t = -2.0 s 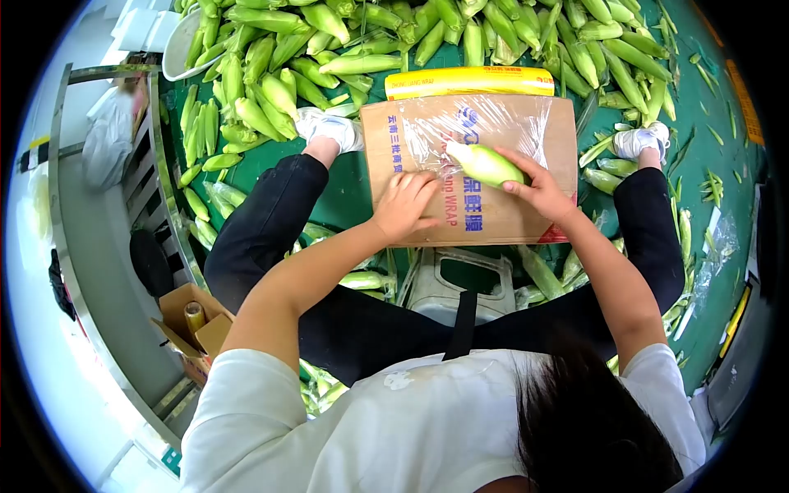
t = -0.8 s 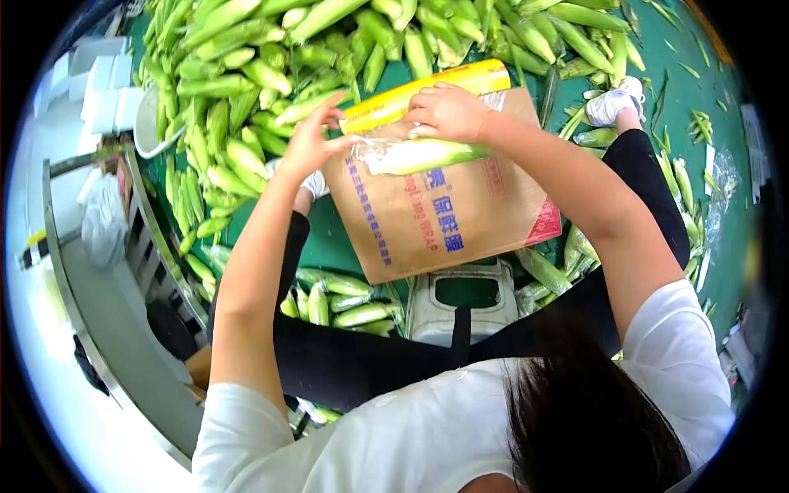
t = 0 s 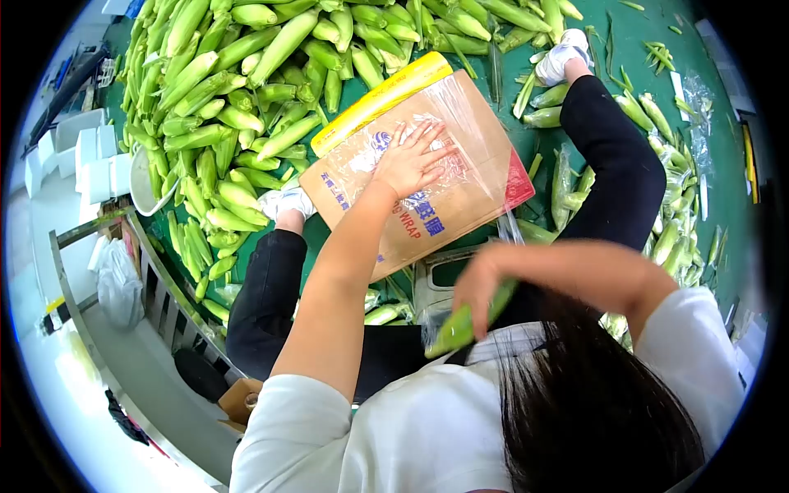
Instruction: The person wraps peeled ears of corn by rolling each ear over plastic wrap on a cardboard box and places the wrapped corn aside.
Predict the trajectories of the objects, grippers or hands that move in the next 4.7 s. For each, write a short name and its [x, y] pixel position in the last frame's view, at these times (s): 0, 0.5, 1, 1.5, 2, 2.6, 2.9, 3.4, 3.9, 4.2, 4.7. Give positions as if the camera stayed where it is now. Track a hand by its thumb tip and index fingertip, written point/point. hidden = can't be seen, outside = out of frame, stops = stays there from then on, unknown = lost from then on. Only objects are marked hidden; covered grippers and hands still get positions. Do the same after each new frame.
ear of corn in green husk: [470, 319] [539, 290] [570, 194] hidden hidden hidden hidden hidden hidden hidden hidden
ear of corn in green husk: [290, 136] [290, 136] [290, 136] [300, 127] [286, 233] [266, 210] [287, 206] [338, 165] [409, 161] [383, 166] [413, 195]
left hand: [440, 170]/[454, 146] [475, 291]/[495, 265] [430, 210]/[440, 199] [300, 143]/[282, 129] [260, 230]/[314, 213] [242, 206]/[272, 191] [280, 199]/[292, 192] [357, 190]/[334, 165] [400, 179]/[407, 144] [401, 212]/[395, 190] [377, 221]/[370, 217]
right hand: [474, 324]/[459, 310] [529, 289]/[514, 292] [614, 229]/[622, 189] [639, 131]/[651, 113] [294, 215]/[298, 195] [307, 66]/[327, 53] [223, 87]/[223, 96] unknown

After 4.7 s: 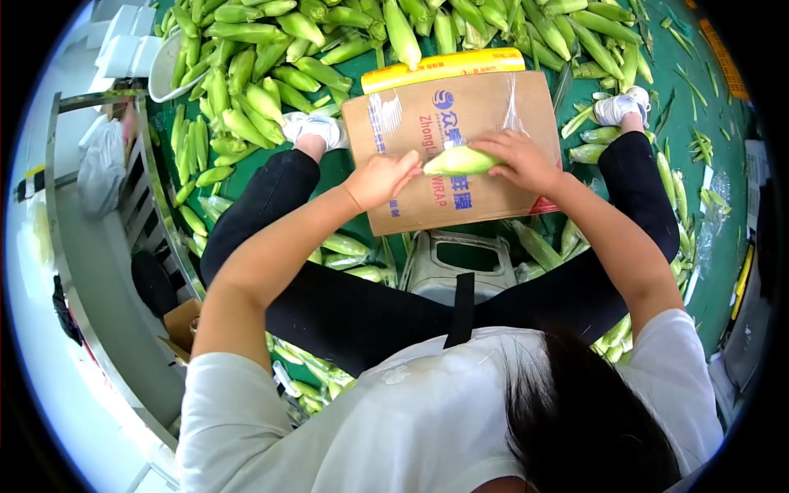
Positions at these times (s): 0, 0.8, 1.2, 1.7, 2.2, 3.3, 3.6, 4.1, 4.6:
ear of corn in green husk: [465, 160] [466, 128] [505, 285] [614, 357] [698, 231] hidden hidden hidden hidden
ear of corn in green husk: [402, 35] [402, 35] [402, 35] [402, 35] [402, 35] [443, 39] [429, 50] [487, 125] [489, 119]
left hand: [417, 172]/[412, 165] [475, 103]/[492, 88] [493, 159]/[512, 134] [531, 265]/[559, 256] [437, 32]/[421, 27] [434, 17]/[436, 30] [423, 29]/[439, 41] [470, 141]/[484, 107] [471, 140]/[478, 103]
right hand: [490, 171]/[470, 145] [441, 163]/[437, 133] [473, 317]/[465, 291] [567, 330]/[542, 309] [674, 265]/[689, 264] [535, 156]/[537, 157] [562, 151]/[558, 151] [550, 103]/[552, 101] [544, 152]/[558, 153]

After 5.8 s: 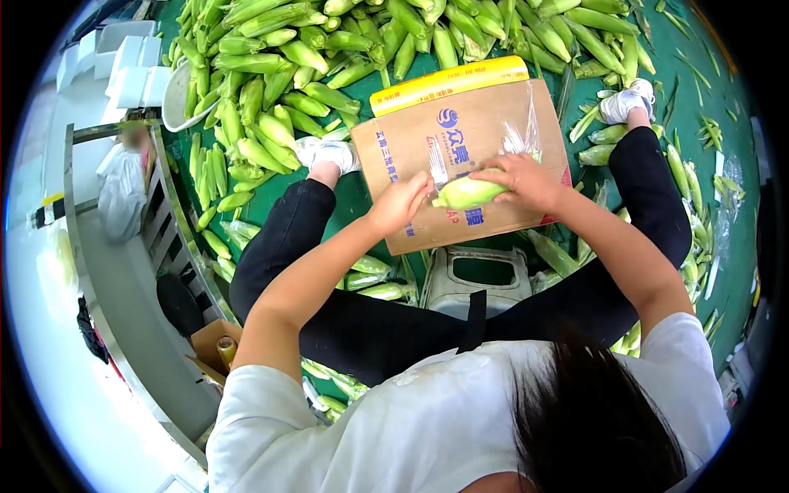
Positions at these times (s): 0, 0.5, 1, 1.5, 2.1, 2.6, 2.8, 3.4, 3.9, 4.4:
ear of corn in green husk: [475, 191] [462, 124] [473, 319] [569, 323] [708, 240] hidden hidden hidden hidden hidden
ear of corn in green husk: hidden hidden hidden hidden [406, 19] [439, 94] [469, 142] [439, 129] [468, 190] [451, 126]
left hand: [428, 190]/[426, 184] [399, 67]/[390, 44] [501, 151]/[515, 130] [526, 289]/[559, 279] [402, 16]/[401, 30] [434, 123]/[422, 118] [443, 167]/[431, 135] [425, 169]/[419, 153] [431, 193]/[432, 179] [372, 27]/[367, 16]
right hand: [495, 197]/[470, 172] [444, 139]/[439, 116] [476, 336]/[451, 304] [575, 317]/[546, 301] [704, 269]/[722, 258] [542, 166]/[557, 166] [540, 154]/[545, 155] [481, 146]/[454, 113] [504, 196]/[476, 174] [443, 145]/[438, 115]

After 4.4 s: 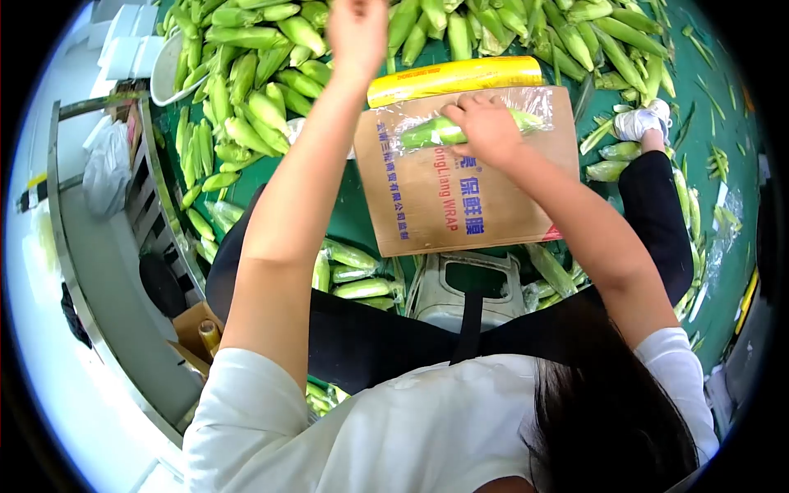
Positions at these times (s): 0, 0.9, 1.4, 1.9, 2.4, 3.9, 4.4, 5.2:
ear of corn in green husk: [462, 128] [584, 334] [620, 308] hidden hidden hidden hidden hidden
ear of corn in green husk: outside outside outside outside [501, 53] [485, 134] [477, 333] [606, 362]
left hand: [387, 7]/outside [492, 301]/[514, 293] [575, 249]/[597, 235] outside [443, 73]/[458, 70] [427, 54]/[410, 31] [518, 180]/[538, 163] [544, 302]/[561, 289]
right hand: [451, 148]/[449, 114] [576, 334]/[558, 323] [625, 364]/[655, 310] [689, 312]/[708, 312] [548, 171]/[557, 172] [449, 153]/[448, 119] [473, 351]/[452, 308] [571, 388]/[586, 315]

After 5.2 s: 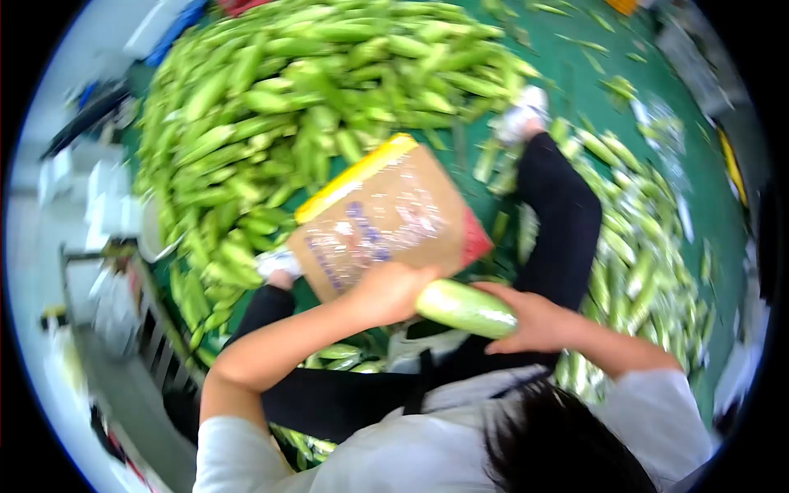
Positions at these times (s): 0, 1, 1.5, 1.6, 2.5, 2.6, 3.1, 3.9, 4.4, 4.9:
ear of corn in green husk: hidden [363, 197] [338, 232] [340, 231] [344, 215] [352, 226] [404, 361] [468, 264] hidden hidden
ear of corn in green husk: hidden [250, 132] [250, 132] [250, 132] [250, 132] [250, 132] [250, 132] [250, 132] [311, 70] [358, 215]
left hand: [429, 300]/[439, 284] [354, 233]/[342, 205] [359, 279]/[356, 261] [352, 267]/[348, 258] [312, 181]/[307, 166] [357, 195]/[363, 175] [408, 241]/[418, 217] [423, 251]/[435, 223] [329, 76]/[308, 74] [394, 217]/[399, 181]
right hand: [490, 355]/[471, 293] [440, 219]/[449, 213] [377, 237]/[351, 211] [380, 235]/[350, 214] [355, 235]/[344, 211] [366, 247]/[350, 223] [438, 380]/[412, 358] [525, 304]/[516, 249] [628, 222]/[613, 203] [443, 215]/[454, 221]

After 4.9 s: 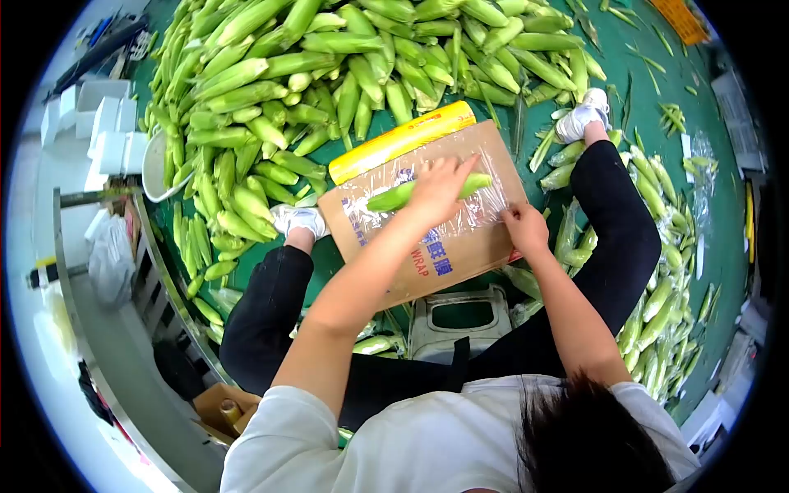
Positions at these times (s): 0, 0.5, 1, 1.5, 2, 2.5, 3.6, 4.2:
ear of corn in green husk: [425, 192] [390, 219] [418, 242] [402, 175] [437, 280] [571, 328] hidden hidden
ear of corn in green husk: hidden hidden hidden hidden hidden hidden [266, 91] [307, 129]
left hand: [457, 199]/[472, 161] [426, 243]/[420, 221] [378, 260]/[373, 257] [319, 130]/[313, 118] [465, 210]/[478, 188] [482, 324]/[502, 312] [247, 90]/[256, 93] [288, 135]/[311, 135]
right hand: [505, 206]/[513, 213] [422, 212]/[424, 194] [454, 242]/[427, 220] [393, 186]/[393, 162] [455, 301]/[436, 282] [576, 299]/[541, 305] [638, 228]/[646, 209] [510, 194]/[511, 200]

